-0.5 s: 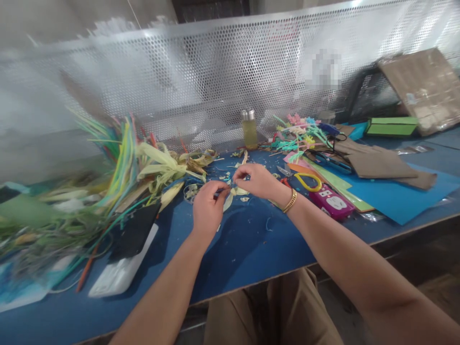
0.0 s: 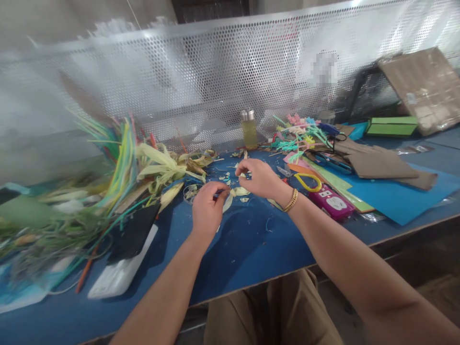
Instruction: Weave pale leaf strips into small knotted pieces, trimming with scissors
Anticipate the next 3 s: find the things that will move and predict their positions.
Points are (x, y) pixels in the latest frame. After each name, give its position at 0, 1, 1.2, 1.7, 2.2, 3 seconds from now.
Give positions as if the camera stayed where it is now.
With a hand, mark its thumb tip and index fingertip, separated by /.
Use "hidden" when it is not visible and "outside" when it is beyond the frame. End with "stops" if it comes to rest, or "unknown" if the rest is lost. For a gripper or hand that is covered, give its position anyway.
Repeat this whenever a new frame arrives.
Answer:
left hand: (226, 191)/(229, 193) (227, 194)/(229, 197) (229, 195)/(231, 199) (228, 188)/(225, 198) (232, 187)/(228, 193) (236, 191)/(230, 194)
right hand: (241, 180)/(236, 178) (247, 172)/(249, 174) (247, 171)/(249, 174) (247, 174)/(247, 176) (236, 179)/(239, 182) (236, 186)/(238, 187)

